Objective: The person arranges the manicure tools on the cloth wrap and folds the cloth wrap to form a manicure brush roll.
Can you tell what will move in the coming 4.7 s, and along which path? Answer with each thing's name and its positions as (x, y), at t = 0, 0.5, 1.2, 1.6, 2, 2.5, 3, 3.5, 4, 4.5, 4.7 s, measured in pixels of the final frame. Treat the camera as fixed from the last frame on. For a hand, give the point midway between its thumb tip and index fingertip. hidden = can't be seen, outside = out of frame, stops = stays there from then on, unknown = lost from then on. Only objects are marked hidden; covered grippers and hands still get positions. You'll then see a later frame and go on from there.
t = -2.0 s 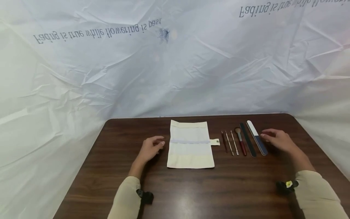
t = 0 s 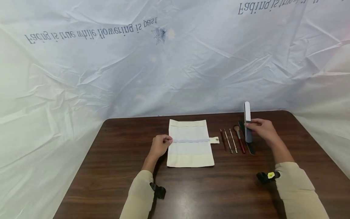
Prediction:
white and blue nail buffer: (248, 122) (227, 119) (189, 120) (181, 120) (181, 122) (178, 125) (176, 126) (175, 127) (172, 133) stops
right hand: (250, 122) (229, 119) (191, 120) (184, 120) (183, 124) (182, 125) (180, 126) (178, 128) (176, 132) (176, 122) (177, 122)

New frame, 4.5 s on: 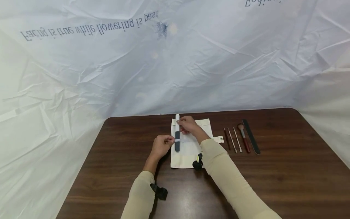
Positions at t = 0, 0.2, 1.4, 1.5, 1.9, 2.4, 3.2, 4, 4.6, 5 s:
white and blue nail buffer: (177, 133) (177, 132) (176, 143) (179, 138) stops
black nail file: (252, 136) (252, 136) (252, 136) (252, 136) (252, 136) (252, 136) (254, 139) (255, 138) (254, 124) (236, 121)
left hand: (175, 141) (175, 141) (175, 141) (175, 141) (177, 137) (184, 143) stops
right hand: (178, 121) (179, 121) (179, 135) (181, 134) (207, 127) (254, 127) (255, 138) (255, 135) (251, 117) (232, 114)

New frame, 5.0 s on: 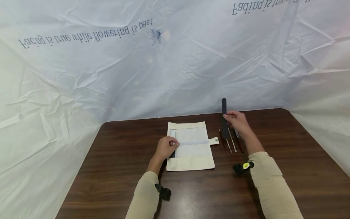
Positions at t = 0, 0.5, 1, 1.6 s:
black nail file: (225, 119) (194, 124) (188, 125) (184, 134)
right hand: (226, 115) (195, 120) (190, 122) (186, 128)

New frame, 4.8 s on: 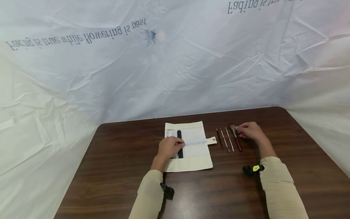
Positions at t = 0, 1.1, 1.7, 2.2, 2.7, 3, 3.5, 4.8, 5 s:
red-handled brush: (236, 137) (232, 131) (213, 124) (192, 128) (188, 131) (188, 131) (186, 134) (187, 140) (187, 140)
right hand: (239, 129) (232, 121) (215, 116) (195, 120) (192, 123) (191, 123) (188, 127) (191, 135) (202, 128)

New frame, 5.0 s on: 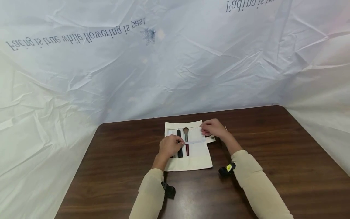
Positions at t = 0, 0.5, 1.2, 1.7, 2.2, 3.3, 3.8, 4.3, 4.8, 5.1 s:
metal cuticle pusher: (229, 138) (229, 138) (229, 138) (229, 137) (231, 135) (211, 124) (194, 128) (191, 131) (192, 136) (192, 140)
left hand: (186, 144) (194, 144) stops
right hand: (202, 127) (229, 122) (229, 133) (230, 133) (230, 128) (211, 116) (194, 120) (191, 123) (192, 128) (192, 132)

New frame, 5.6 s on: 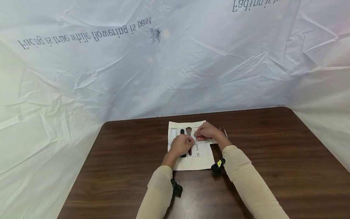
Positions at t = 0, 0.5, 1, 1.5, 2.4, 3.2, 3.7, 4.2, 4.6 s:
thin metal manicure pick: (226, 134) (226, 134) (226, 134) (226, 134) (230, 139) (219, 127) (203, 125) (195, 129) (196, 132)
right hand: (196, 136) (198, 135) (219, 123) (229, 130) (230, 133) (219, 118) (205, 113) (198, 120) (200, 123)

